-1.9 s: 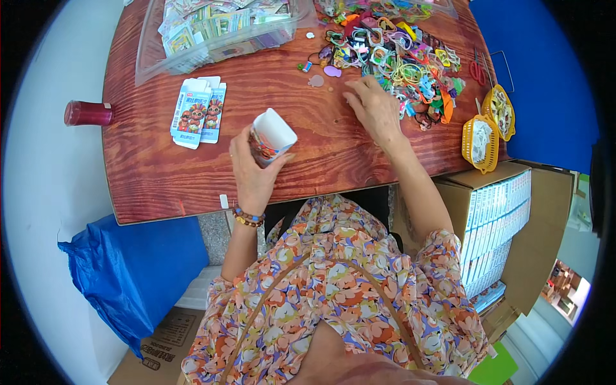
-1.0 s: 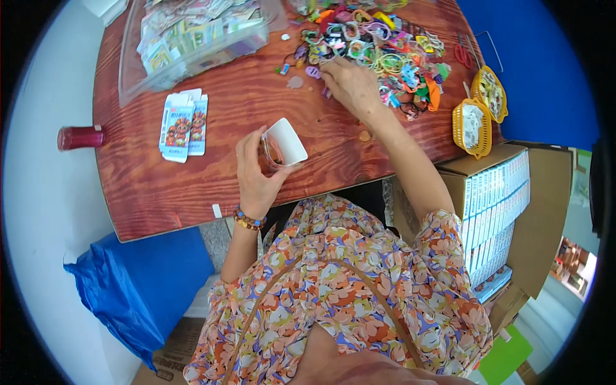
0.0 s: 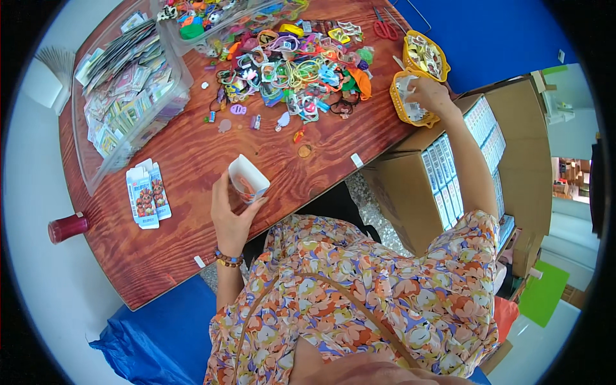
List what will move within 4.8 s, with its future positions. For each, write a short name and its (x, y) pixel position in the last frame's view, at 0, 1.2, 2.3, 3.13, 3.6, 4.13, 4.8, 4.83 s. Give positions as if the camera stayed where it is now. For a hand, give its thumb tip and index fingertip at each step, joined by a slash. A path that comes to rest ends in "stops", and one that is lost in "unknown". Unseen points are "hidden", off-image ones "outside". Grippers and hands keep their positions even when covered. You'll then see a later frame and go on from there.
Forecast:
blue cartoon-printed carton: (247, 180) (280, 170) (249, 170) (253, 168) (267, 157) (249, 152) (244, 161) (244, 160)
small yellow packet: hidden hidden hidden (438, 60) (377, 52) hidden hidden hidden
left hand: (261, 200)/(230, 172) (287, 190)/(259, 157) (266, 186)/(231, 160) (269, 185)/(235, 158) (281, 178)/(244, 151) (267, 170)/(221, 148) (257, 176)/(208, 157) (256, 176)/(208, 156)
right hand: (411, 99)/(414, 92) (414, 91)/(411, 86) (422, 58)/(427, 56) (434, 54)/(432, 54) (387, 44)/(379, 36) (269, 138)/(258, 132) (272, 186)/(261, 178) (272, 184)/(261, 175)

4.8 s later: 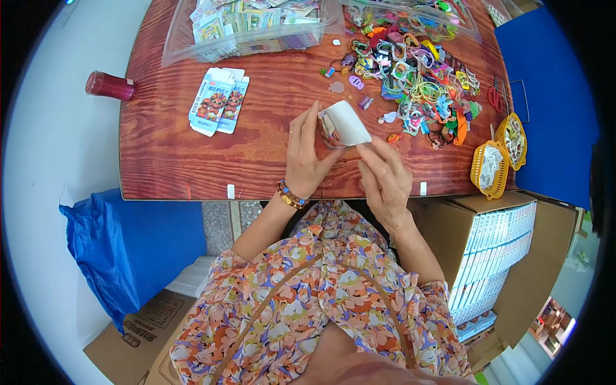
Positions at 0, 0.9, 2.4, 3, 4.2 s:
blue cartoon-printed carton: (342, 126) (262, 104) (255, 94) (275, 99) (268, 97)
green-bordered trading card: hidden hidden (271, 13) (264, 92) (258, 91)
left hand: (339, 147)/(315, 102) (292, 108)/(244, 97) (271, 110)/(228, 92) (287, 115)/(242, 88) (288, 113)/(242, 87)
right hand: (359, 162)/(360, 148) (315, 53)/(310, 40) outside (281, 79)/(278, 71) (273, 77)/(274, 73)

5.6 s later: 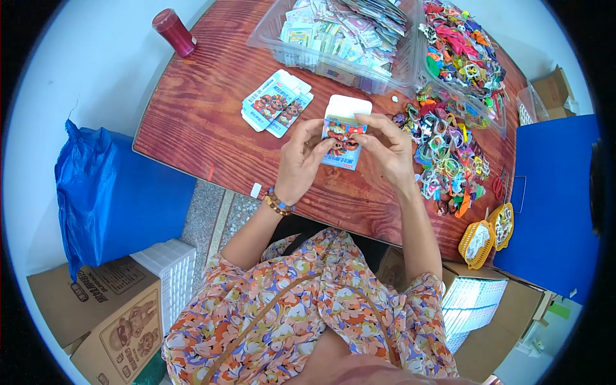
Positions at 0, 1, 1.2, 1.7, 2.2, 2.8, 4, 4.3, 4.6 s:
blue cartoon-printed carton: (344, 138) (350, 170) (348, 175) (350, 185) (350, 188) (366, 203) (372, 220) (383, 223) (390, 235)
left hand: (334, 144)/(322, 122) (340, 169)/(343, 149) (341, 168)/(345, 150) (342, 175)/(338, 143) (346, 180)/(344, 146) (360, 189)/(366, 172) (367, 207)/(377, 193) (380, 214)/(390, 198) (384, 226)/(393, 213)
right hand: (358, 139)/(356, 118) (360, 158)/(363, 140) (366, 158)/(365, 147) (368, 164)/(357, 157) (367, 173)/(359, 163) (378, 199)/(382, 177) (385, 223)/(390, 199) (395, 224)/(398, 205) (403, 235)/(408, 222)

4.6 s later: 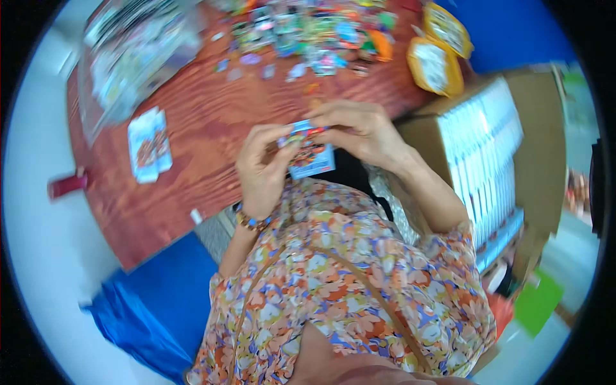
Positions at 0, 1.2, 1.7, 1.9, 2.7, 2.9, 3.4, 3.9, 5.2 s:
blue cartoon-printed carton: (144, 147) (144, 147) (144, 147) (150, 147) (205, 152) (205, 177) (205, 159) (186, 165) (225, 164)
left hand: (294, 147)/(290, 129) (271, 350)/(282, 343) (157, 162)/(135, 165) (157, 156)/(133, 166) (182, 167)/(184, 164) (185, 190)/(188, 185) (226, 174)/(173, 170) (199, 170)/(169, 170) (221, 175)/(193, 156)
right hand: (321, 137)/(310, 122) (505, 144)/(508, 137) (257, 135)/(247, 129) (271, 131)/(263, 125) (210, 125)/(197, 120) (200, 150)/(192, 152) (204, 146)/(197, 150) (194, 142)/(183, 124) (201, 128)/(200, 129)

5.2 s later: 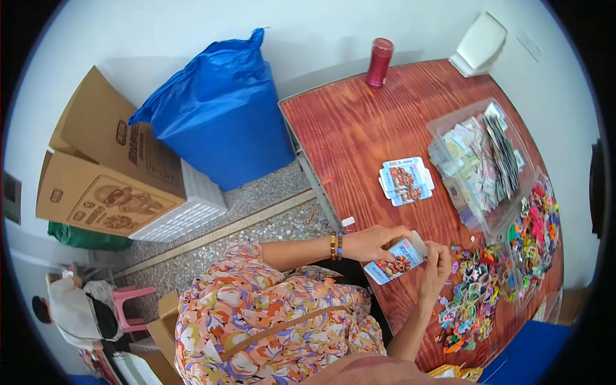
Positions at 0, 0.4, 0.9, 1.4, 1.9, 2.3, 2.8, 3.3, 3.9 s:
blue cartoon-printed carton: (397, 260) (387, 264) (391, 271) (396, 274) (395, 278) (399, 278) (411, 263) (412, 249) (408, 239)
left hand: (395, 261)/(411, 238) (388, 264)/(401, 241) (390, 268)/(404, 238) (395, 272)/(416, 248) (395, 276)/(414, 259) (399, 276)/(414, 261) (409, 249)/(421, 229) (411, 267)/(427, 228) (400, 260)/(415, 224)
right hand: (430, 250)/(428, 246) (416, 256)/(413, 249) (418, 266)/(418, 256) (416, 279)/(424, 260) (415, 282)/(423, 267) (418, 280)/(423, 267) (429, 264)/(430, 256) (412, 253)/(407, 246) (466, 168)/(472, 168)

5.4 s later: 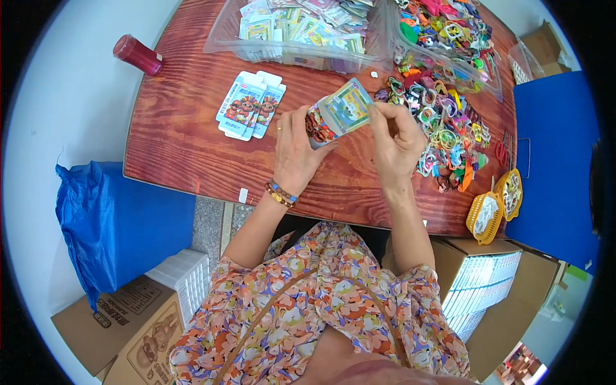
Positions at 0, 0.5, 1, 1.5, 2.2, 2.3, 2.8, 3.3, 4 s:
blue cartoon-printed carton: (324, 124) (335, 134) (301, 161) (305, 158) (312, 162) (310, 165) (326, 163) (336, 154) (339, 157)
green-bordered trading card: (347, 106) (341, 128) (304, 161) (309, 157) (314, 161) (313, 164) (325, 159) hidden hidden
pale pink band: hidden hidden hidden hidden hidden hidden (406, 116) (347, 149) hidden
small purple toy: (388, 143) (388, 143) (388, 143) (388, 143) (388, 143) (388, 143) (388, 143) (381, 145) (371, 147)
left hand: (332, 146)/(309, 109) (336, 156)/(322, 117) (314, 184)/(291, 148) (317, 183)/(294, 145) (320, 186)/(300, 147) (319, 188)/(300, 149) (327, 185)/(313, 146) (335, 175)/(323, 138) (331, 178)/(322, 139)
right hand: (370, 112)/(373, 110) (358, 147)/(363, 130) (392, 127)/(394, 122) (396, 126)/(399, 126) (392, 129)/(392, 120) (399, 121)/(400, 114) (419, 113)/(416, 110) (362, 145)/(358, 138) (372, 153)/(377, 142)

